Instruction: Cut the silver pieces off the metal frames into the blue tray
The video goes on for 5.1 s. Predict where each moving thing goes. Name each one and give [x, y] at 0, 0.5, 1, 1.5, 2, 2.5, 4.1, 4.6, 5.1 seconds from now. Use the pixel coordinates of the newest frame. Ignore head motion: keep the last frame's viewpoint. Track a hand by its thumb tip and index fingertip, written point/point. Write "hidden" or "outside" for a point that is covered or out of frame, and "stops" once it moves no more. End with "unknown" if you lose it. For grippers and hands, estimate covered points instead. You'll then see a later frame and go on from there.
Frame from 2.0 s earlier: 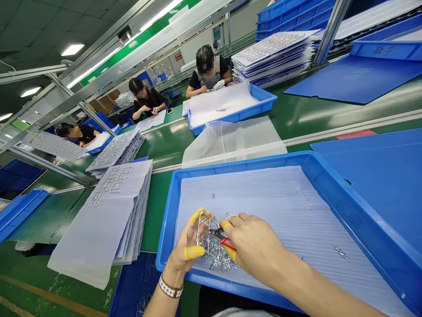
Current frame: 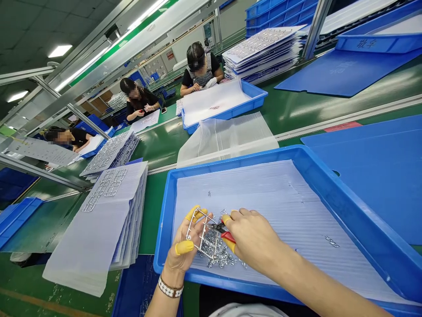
red-handled cutting pliers: [224, 232] [223, 233] [224, 234] [226, 236] [221, 244] [221, 244] hidden [236, 224] [234, 212]
left hand: [190, 242]/[198, 209] [190, 245]/[197, 209] [197, 248]/[200, 210] [193, 244]/[196, 209] [192, 240]/[194, 208] [195, 242]/[195, 208] [69, 212]/[70, 210] unknown
right hand: [228, 233]/[229, 227] [227, 233]/[229, 228] [228, 234]/[230, 230] [230, 238]/[230, 231] [224, 245]/[225, 237] [226, 245]/[226, 240] unknown

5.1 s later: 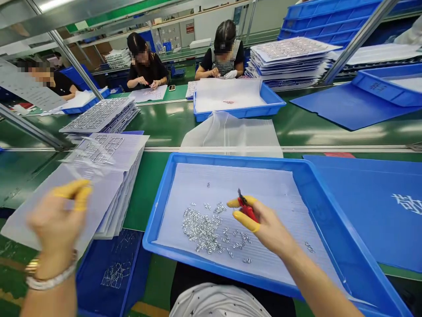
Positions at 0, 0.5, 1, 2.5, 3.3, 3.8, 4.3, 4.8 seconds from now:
red-handled cutting pliers: [245, 207] [264, 207] [252, 219] [217, 228] [221, 226] [220, 218] [223, 220] [223, 237]
silver metal frame: [89, 163] [248, 208] [244, 218] [224, 220] [224, 222] [230, 229] [228, 229] [225, 225]
left hand: [114, 203]/[110, 187] [210, 231]/[205, 200] [225, 246]/[207, 188] [210, 235]/[204, 194] [208, 237]/[204, 195] [209, 241]/[208, 197] [205, 238]/[206, 197] [199, 228]/[204, 193]
right hand: [235, 210]/[233, 206] [242, 208]/[247, 208] [237, 216]/[236, 214] [222, 230]/[221, 227] [225, 228]/[224, 222] [225, 220]/[225, 217] [229, 223]/[228, 217] [229, 240]/[227, 232]

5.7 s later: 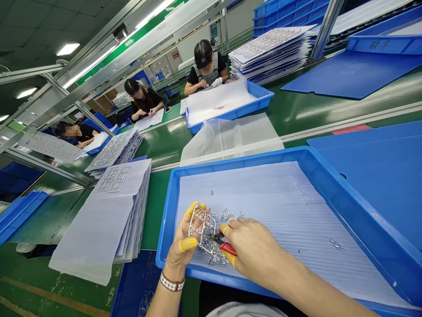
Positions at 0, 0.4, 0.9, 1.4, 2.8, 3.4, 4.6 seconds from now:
red-handled cutting pliers: [223, 244] [223, 244] [222, 245] [225, 233] [234, 218] [226, 229] [224, 228]
silver metal frame: [202, 230] [203, 230] [203, 231] [201, 231] [223, 251] [205, 240] [209, 240]
left hand: [194, 240]/[196, 204] [196, 240]/[197, 204] [198, 242]/[197, 204] [189, 238]/[194, 205] [193, 242]/[216, 216] [198, 254]/[204, 213] [210, 258]/[207, 212]
right hand: [227, 245]/[227, 239] [228, 245]/[229, 240] [228, 245]/[227, 240] [229, 235]/[229, 230] [225, 225]/[230, 225] [230, 229]/[227, 225] [228, 231]/[228, 228]

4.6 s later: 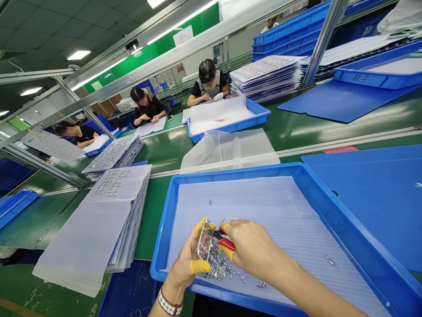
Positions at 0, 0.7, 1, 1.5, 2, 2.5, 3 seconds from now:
red-handled cutting pliers: [222, 239] [218, 248] [218, 248] [223, 249] [221, 256] stops
silver metal frame: [208, 249] [205, 244] [205, 244] [203, 242] [201, 238] stops
left hand: [209, 268]/[206, 221] [205, 260]/[204, 218] [207, 260]/[204, 218] [204, 257]/[202, 218] [197, 249]/[199, 214] [200, 250]/[198, 215] [201, 253]/[196, 215]
right hand: [227, 241]/[227, 239] [220, 251]/[220, 242] [220, 251]/[221, 244] [229, 253]/[228, 248] [224, 257]/[225, 253] stops

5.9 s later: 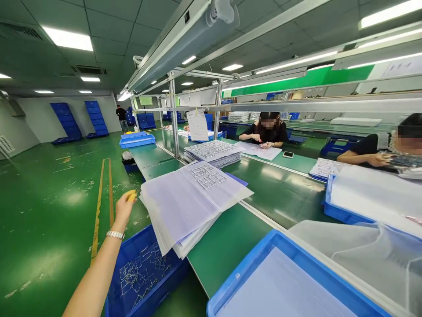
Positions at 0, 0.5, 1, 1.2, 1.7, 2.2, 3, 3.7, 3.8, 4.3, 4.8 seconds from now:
silver metal frame: [206, 183] [228, 214] [284, 290] outside outside outside outside outside outside outside outside

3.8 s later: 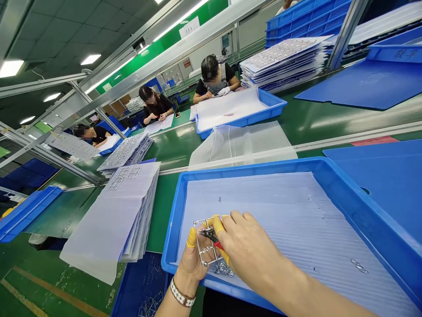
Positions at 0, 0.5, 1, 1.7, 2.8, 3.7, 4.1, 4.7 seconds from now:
red-handled cutting pliers: [215, 239] [215, 238] [215, 237] [217, 250] [235, 248] [230, 250] [235, 239] [231, 237]
left hand: [196, 225]/[212, 221] [198, 225]/[215, 221] [200, 223]/[218, 222] [200, 218]/[223, 220] [196, 215]/[221, 220] [199, 215]/[222, 222] [198, 216]/[224, 224] [199, 218]/[221, 234]
right hand: [226, 244]/[223, 238] [232, 247]/[227, 240] [235, 246]/[229, 239] [231, 249]/[227, 245] [244, 246]/[237, 237] [243, 253]/[239, 248] [245, 238]/[240, 232] [243, 235]/[237, 232]

